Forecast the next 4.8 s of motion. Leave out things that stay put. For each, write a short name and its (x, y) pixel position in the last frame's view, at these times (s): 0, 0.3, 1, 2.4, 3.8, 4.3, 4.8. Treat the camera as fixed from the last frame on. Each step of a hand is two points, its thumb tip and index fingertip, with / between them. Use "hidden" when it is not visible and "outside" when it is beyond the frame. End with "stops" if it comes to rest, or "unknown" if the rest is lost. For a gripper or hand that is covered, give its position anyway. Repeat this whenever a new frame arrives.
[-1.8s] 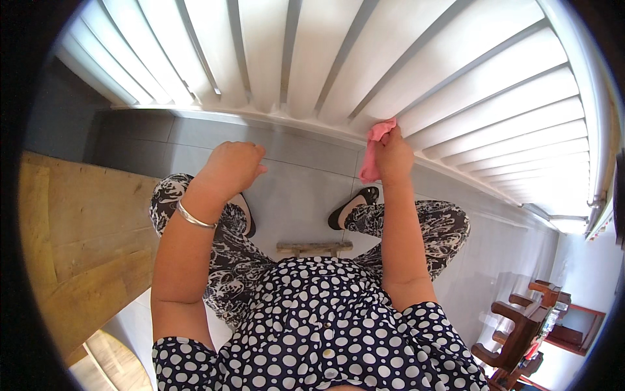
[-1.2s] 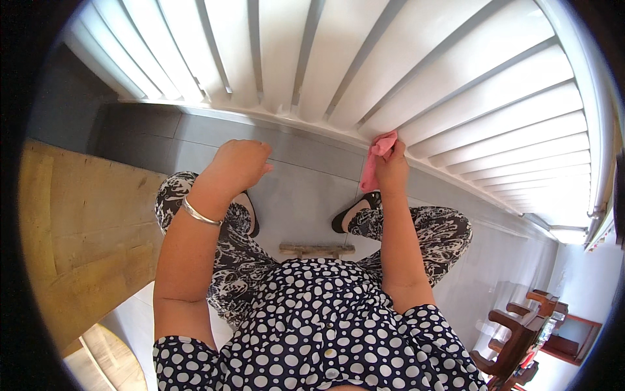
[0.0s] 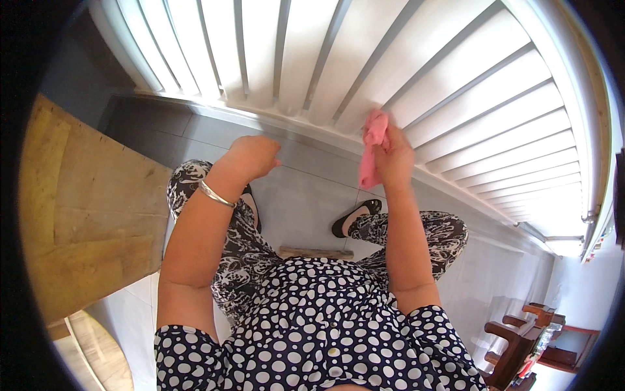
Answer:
pink cleaning cloth: (373, 144) (376, 138) (357, 157) (332, 149) (304, 145) (332, 184) (427, 155)
right hand: (378, 142)/(383, 124) (382, 133)/(386, 119) (360, 150)/(365, 144) (335, 141)/(339, 135) (308, 134)/(311, 124) (330, 175)/(331, 164) (434, 151)/(440, 148)

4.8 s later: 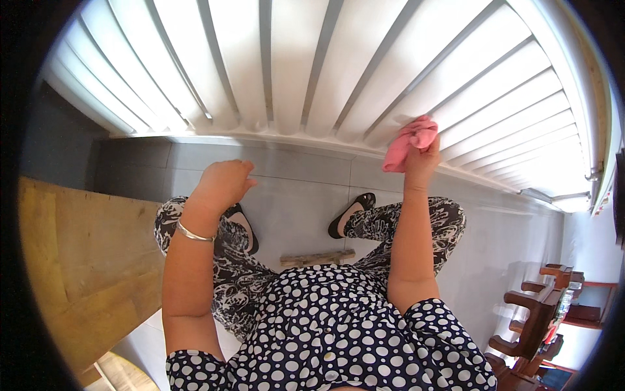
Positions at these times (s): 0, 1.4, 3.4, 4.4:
pink cleaning cloth: (407, 142) (453, 135) (435, 158) (425, 173)
right hand: (414, 136)/(420, 132) (458, 133)/(466, 126) (445, 147)/(453, 141) (434, 164)/(435, 157)

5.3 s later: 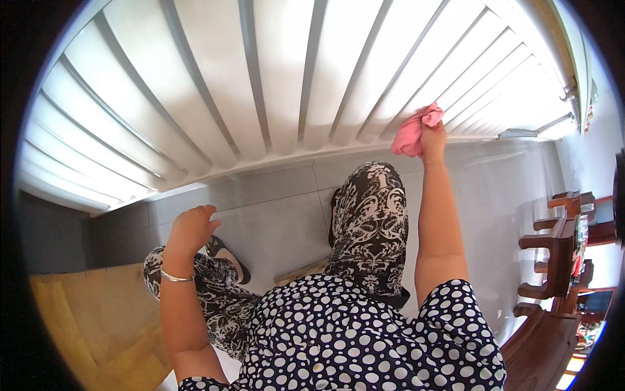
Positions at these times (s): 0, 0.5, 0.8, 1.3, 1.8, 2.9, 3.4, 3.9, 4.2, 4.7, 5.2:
pink cleaning cloth: (414, 130) (397, 144) (394, 152) (411, 156) (430, 130) (428, 159) (443, 132) (423, 150) (430, 154) (448, 118) (445, 115)
right hand: (421, 117)/(425, 113) (401, 136)/(406, 128) (401, 147)/(403, 139) (416, 149)/(421, 139) (440, 120)/(444, 113) (439, 150)/(444, 146) (452, 122)/(457, 116) (431, 142)/(435, 134) (435, 150)/(435, 139) (456, 117)/(462, 109) (454, 107)/(460, 100)

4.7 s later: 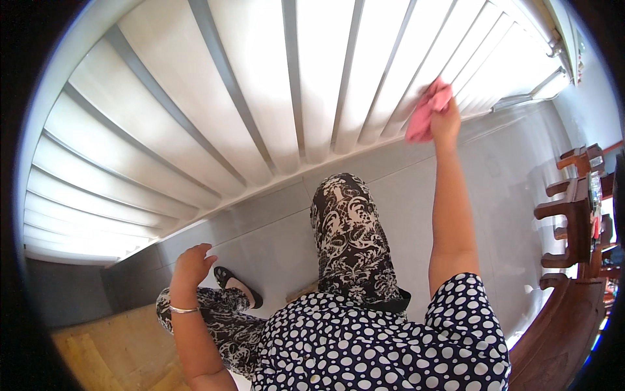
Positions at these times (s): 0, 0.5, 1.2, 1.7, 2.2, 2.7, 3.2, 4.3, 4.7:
pink cleaning cloth: (427, 109) (423, 106) (399, 147) (445, 79) (458, 53) (408, 125) (393, 149) (406, 104) (382, 143)
right hand: (435, 106)/(440, 94) (431, 95)/(436, 86) (404, 140)/(406, 130) (452, 65)/(454, 59) (469, 42)/(469, 30) (416, 117)/(418, 107) (397, 134)/(402, 129) (412, 92)/(420, 76) (386, 133)/(393, 120)

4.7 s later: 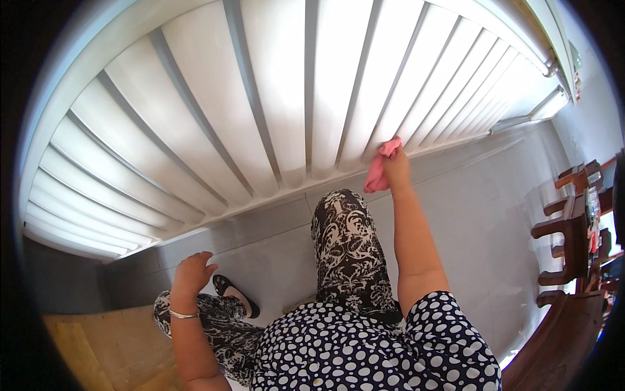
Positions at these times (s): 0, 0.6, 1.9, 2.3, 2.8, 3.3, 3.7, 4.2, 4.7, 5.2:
pink cleaning cloth: (380, 163) (394, 140) (363, 171) (368, 162) (420, 52) (385, 145) (367, 177) (412, 85) (380, 69) (348, 164)
left hand: (215, 267)/(209, 256) (215, 264)/(210, 254) (217, 268)/(210, 258) (217, 264)/(211, 255) (219, 263)/(212, 253) (228, 265)/(221, 255) (228, 266)/(222, 255) (225, 264)/(219, 253) (222, 262)/(216, 251) (231, 257)/(226, 245)
right hand: (384, 154)/(391, 142) (401, 125)/(412, 115) (363, 163)/(374, 151) (371, 149)/(381, 136) (427, 31)/(433, 24) (389, 134)/(398, 120) (370, 161)/(378, 150) (417, 73)/(428, 59) (385, 51)/(396, 36) (352, 150)/(361, 135)

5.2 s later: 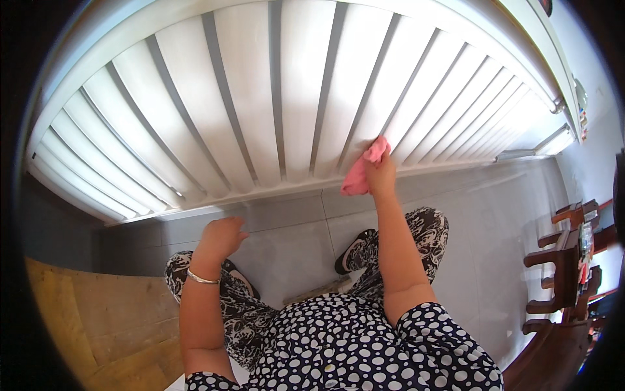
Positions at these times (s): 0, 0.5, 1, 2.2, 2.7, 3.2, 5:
pink cleaning cloth: (362, 168) (346, 191) (410, 75) (351, 186) (356, 154) (364, 96) (372, 71)
right hand: (368, 156)/(377, 144) (350, 180)/(364, 169) (418, 52)/(425, 50) (356, 170)/(369, 162) (361, 142)/(378, 124) (369, 76)/(384, 61) (382, 34)/(392, 33)

